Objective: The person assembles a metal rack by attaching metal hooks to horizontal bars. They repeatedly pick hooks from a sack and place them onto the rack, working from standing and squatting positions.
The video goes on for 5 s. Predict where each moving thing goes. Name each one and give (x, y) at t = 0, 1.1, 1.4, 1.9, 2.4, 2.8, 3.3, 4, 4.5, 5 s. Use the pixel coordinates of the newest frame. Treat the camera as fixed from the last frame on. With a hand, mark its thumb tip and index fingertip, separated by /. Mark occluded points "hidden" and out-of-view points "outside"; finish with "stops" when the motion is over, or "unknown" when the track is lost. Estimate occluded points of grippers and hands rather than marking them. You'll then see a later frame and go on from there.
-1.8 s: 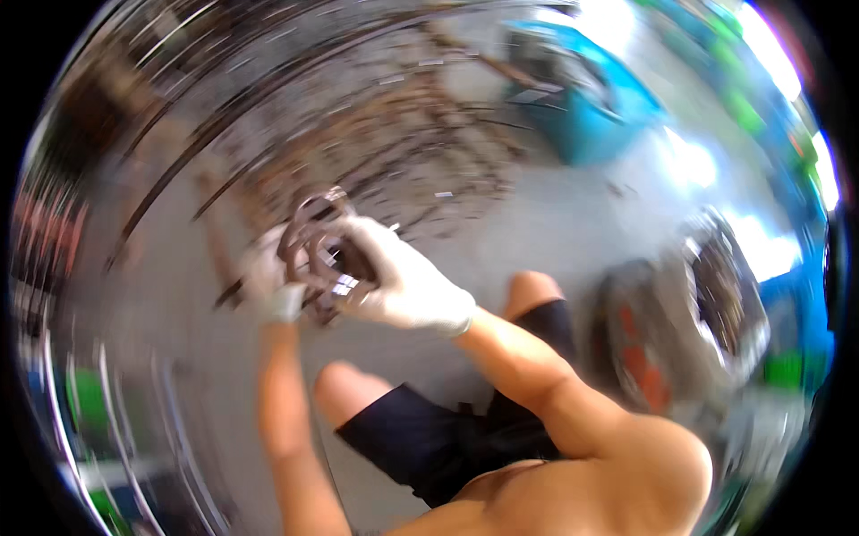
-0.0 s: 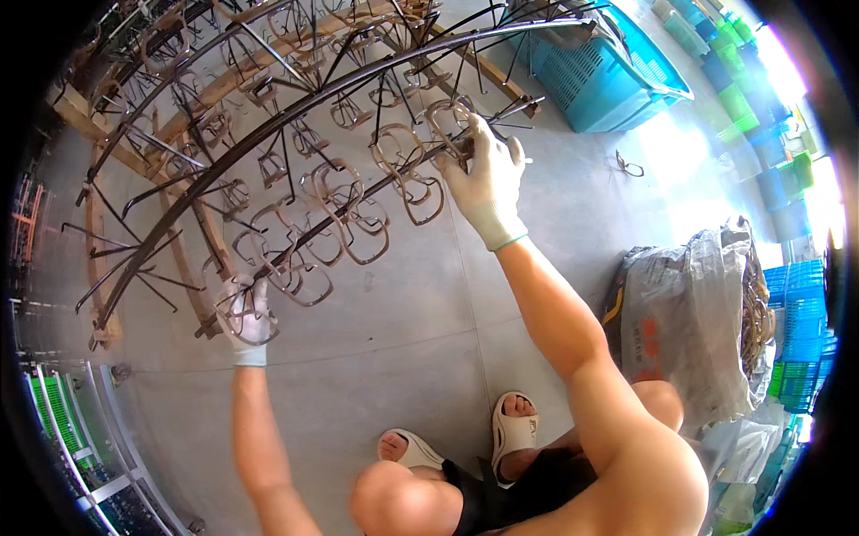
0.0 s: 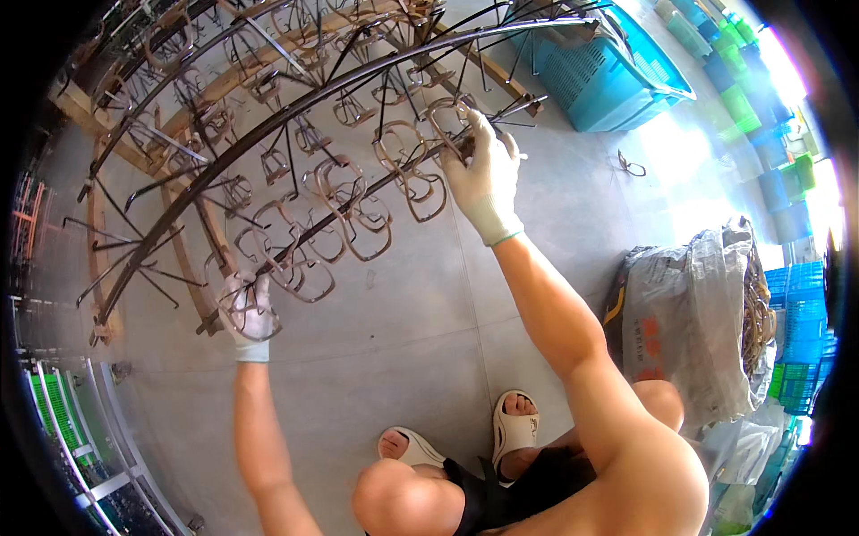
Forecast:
bunch of brown eyeglass frames: (454, 129) (422, 162) (384, 189) (400, 208) (306, 245) (321, 232) (315, 255) hidden hidden hidden
dark metal rod with hooks: (362, 193) (350, 203) (349, 204) (339, 206) (334, 212) (333, 212) (340, 204) (367, 172) (355, 186) (339, 210)
left hand: (264, 275)/(252, 280) (266, 272)/(252, 277) (266, 270)/(256, 277) (272, 271)/(262, 264) (271, 272)/(264, 262) (269, 273)/(260, 264) (270, 272)/(259, 268) (249, 261)/(243, 261) (253, 264)/(243, 264) (269, 262)/(262, 263)
right hand: (451, 153)/(474, 112) (420, 182)/(444, 134) (383, 214)/(422, 154) (380, 237)/(410, 186) (307, 275)/(322, 219) (325, 268)/(336, 207) (331, 289)/(314, 230) (779, 234)/(807, 216) (678, 196)/(690, 161) (231, 313)/(221, 278)

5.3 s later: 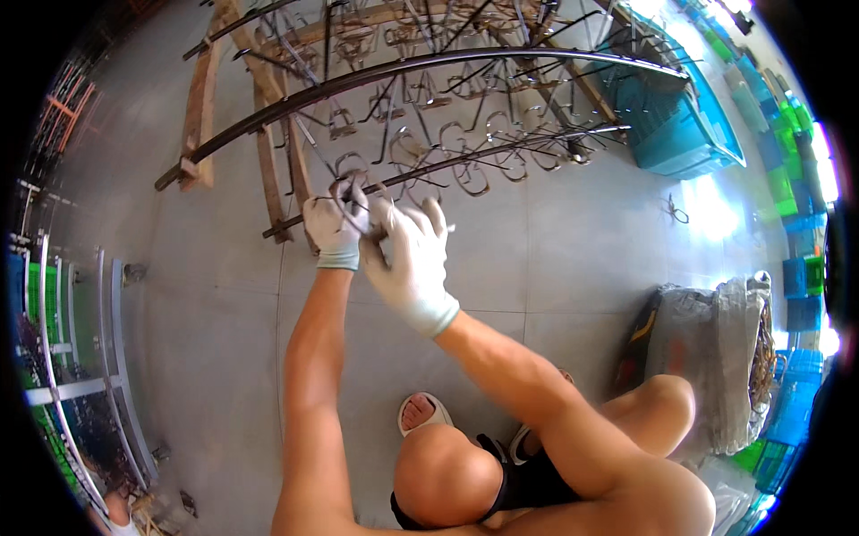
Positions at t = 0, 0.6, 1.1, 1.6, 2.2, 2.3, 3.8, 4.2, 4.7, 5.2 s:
bunch of brown eyeglass frames: (360, 212) (634, 173) (607, 124) (597, 128) (600, 133) (613, 141) (569, 127) (587, 134) (529, 134) (595, 136)
dark metal rod with hooks: (447, 163) (463, 151) (462, 153) stops
left hand: (363, 188)/(352, 187) (337, 173)/(313, 188) (347, 204)/(341, 186) (362, 193)/(353, 187) (359, 192)/(351, 184) (363, 190)/(353, 182) (365, 191)/(351, 195) (366, 192)/(352, 194) (372, 190)/(358, 188) (374, 193)/(363, 190)
right hand: (373, 242)/(378, 207) (614, 182)/(643, 175) (602, 132)/(620, 115) (600, 133)/(611, 114) (599, 144)/(610, 124) (609, 151)/(615, 136) (565, 135)/(591, 115) (587, 133)/(603, 121) (521, 150)/(555, 122) (581, 140)/(598, 136)

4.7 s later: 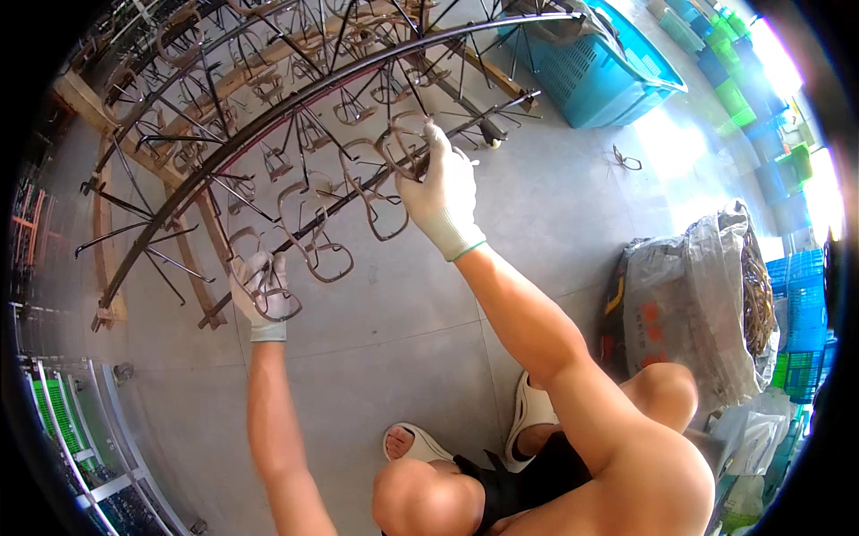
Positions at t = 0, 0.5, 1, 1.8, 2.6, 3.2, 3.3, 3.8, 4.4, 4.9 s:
bunch of brown eyeglass frames: (408, 150) (487, 123) (422, 181) (294, 239) (297, 272) (298, 353) (354, 353) (760, 314) hidden hidden
dark metal rod with hooks: (360, 192) (355, 197) (351, 199) (346, 201) (342, 205) (361, 198) (357, 197) (360, 190) (350, 193) (400, 139)
left hand: (280, 257)/(268, 260) (283, 260)/(270, 262) (281, 258)/(266, 262) (280, 260)/(274, 260) (282, 256)/(274, 251) (272, 250)/(263, 252) (280, 243)/(266, 246) (266, 277)/(251, 275) (219, 285)/(240, 268) (174, 337)/(178, 323)
right hand: (405, 171)/(434, 127) (472, 134)/(492, 121) (417, 198)/(441, 161) (304, 258)/(321, 202) (306, 294)/(312, 235) (316, 366)/(287, 324) (406, 340)/(367, 299) (776, 304)/(777, 301) (506, 103)/(490, 113) (550, 30)/(535, 35)

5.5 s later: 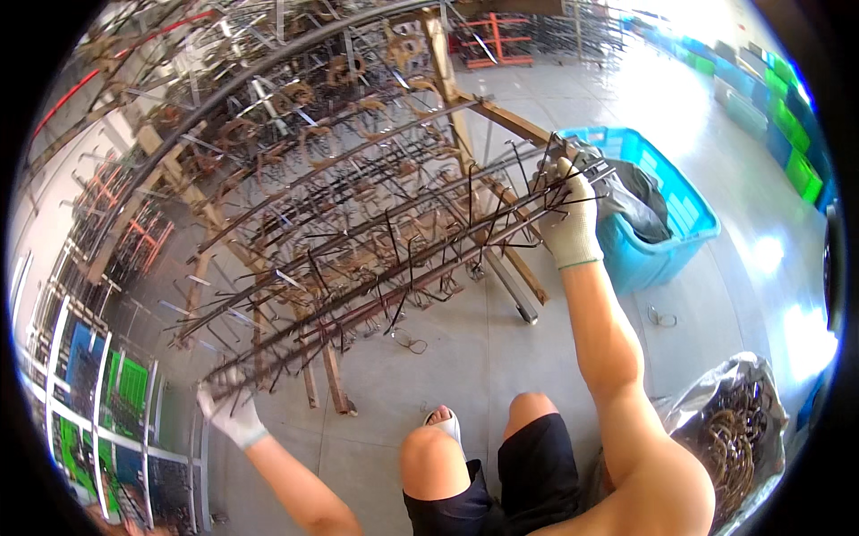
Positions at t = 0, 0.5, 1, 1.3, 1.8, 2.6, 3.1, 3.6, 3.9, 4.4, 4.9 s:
bunch of brown eyeglass frames: hidden hidden hidden hidden hidden hidden (494, 102) (404, 120) (342, 147) (307, 172) (241, 205)
dark metal rod with hooks: (409, 284) (294, 211) (260, 37) (286, 71) (271, 71) (263, 92) stops
dark metal rod with hooks: (396, 264) (306, 191) (260, 30) (286, 65) (272, 66) (265, 85) stops
reddish metal rod with hooks: (409, 292) (307, 223) (255, 44) (284, 77) (267, 77) (254, 98) stops
dark metal rod with hooks: hidden hidden (301, 177) (301, 177) (301, 177) (313, 179) (333, 168) (324, 178) (319, 183) (313, 182) (302, 186)
left hand: (199, 376)/(210, 374) (94, 341)/(102, 329) (75, 201)/(78, 192) (112, 193)/(118, 190) (104, 225)/(120, 230) (240, 235)/(237, 211) (243, 231)/(243, 220) (243, 230)/(242, 221) (245, 230)/(247, 220) (243, 221)/(249, 216) (244, 222)/(248, 214)
right hand: (568, 160)/(557, 166) (634, 53)/(612, 56) outside outside outside/(500, 13) (430, 91)/(446, 80) (474, 96)/(481, 94) (392, 132)/(406, 111) (334, 163)/(343, 135) (301, 183)/(313, 153) (247, 221)/(249, 191)

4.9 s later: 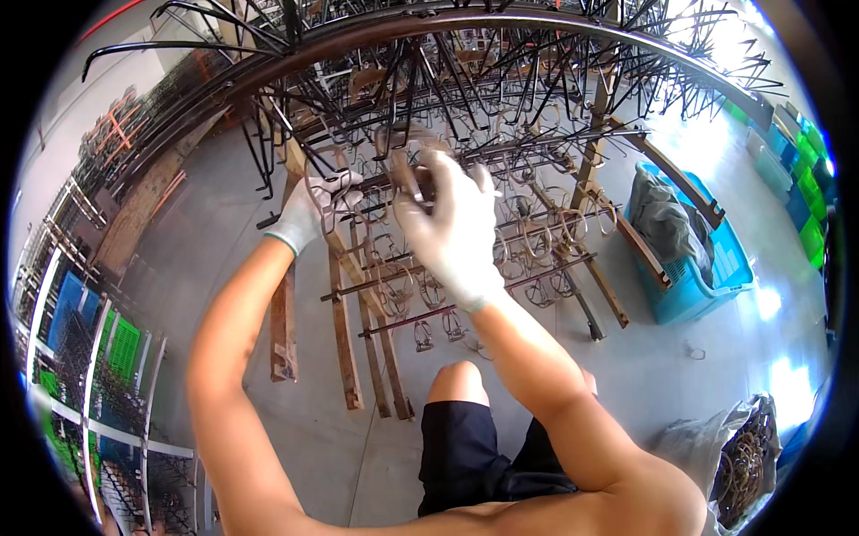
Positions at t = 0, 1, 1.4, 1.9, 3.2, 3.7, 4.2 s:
bunch of brown eyeglass frames: (413, 172) (325, 183) (685, 323) (765, 416) hidden hidden hidden
dark metal rod with hooks: (450, 163) (442, 167) hidden hidden (461, 164) (458, 161) (463, 147)
left hand: (350, 188)/(356, 180) (360, 180)/(361, 175) (306, 197)/(316, 174) (287, 194)/(294, 182) (385, 192)/(373, 176) (382, 178)/(374, 178) (401, 176)/(395, 167)
right hand: (417, 196)/(434, 155) (316, 213)/(330, 193) (661, 345)/(671, 345) (764, 416)/(779, 411) (623, 117)/(630, 109) unknown

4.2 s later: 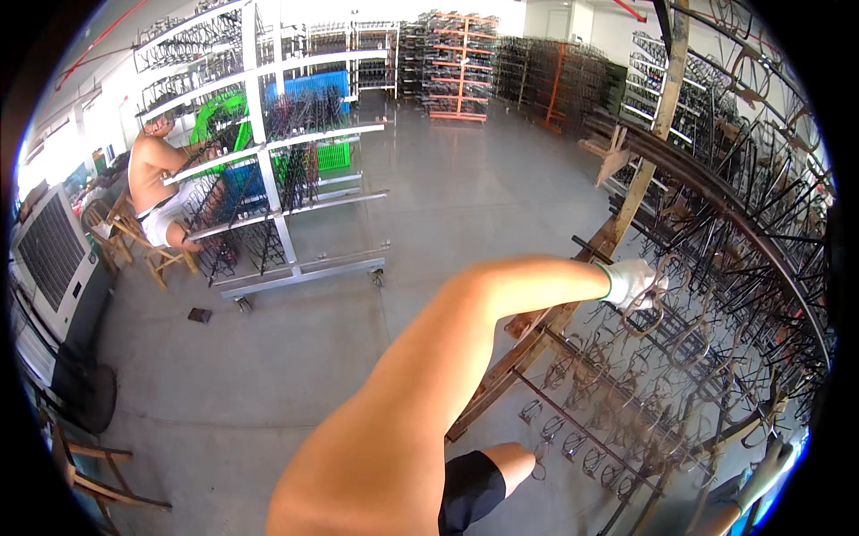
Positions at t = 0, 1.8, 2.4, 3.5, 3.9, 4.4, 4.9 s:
bunch of brown eyeglass frames: hidden hidden (760, 367) (738, 348) (737, 338) (727, 358) (728, 344)
dark metal rod with hooks: (698, 328) (691, 326) (693, 323) (690, 313) (692, 309) (690, 320) (687, 332)
left hand: (650, 304)/(652, 294) (644, 299)/(652, 292) (643, 295)/(655, 285) (640, 299)/(643, 291) (645, 300)/(651, 288) (647, 292)/(654, 287) (645, 271)/(643, 274)
right hand: (783, 438)/(780, 443) (762, 433)/(769, 431) (755, 370)/(768, 361) (725, 348)/(744, 342) (727, 342)/(744, 334) (709, 362)/(734, 348) (713, 354)/(734, 344)

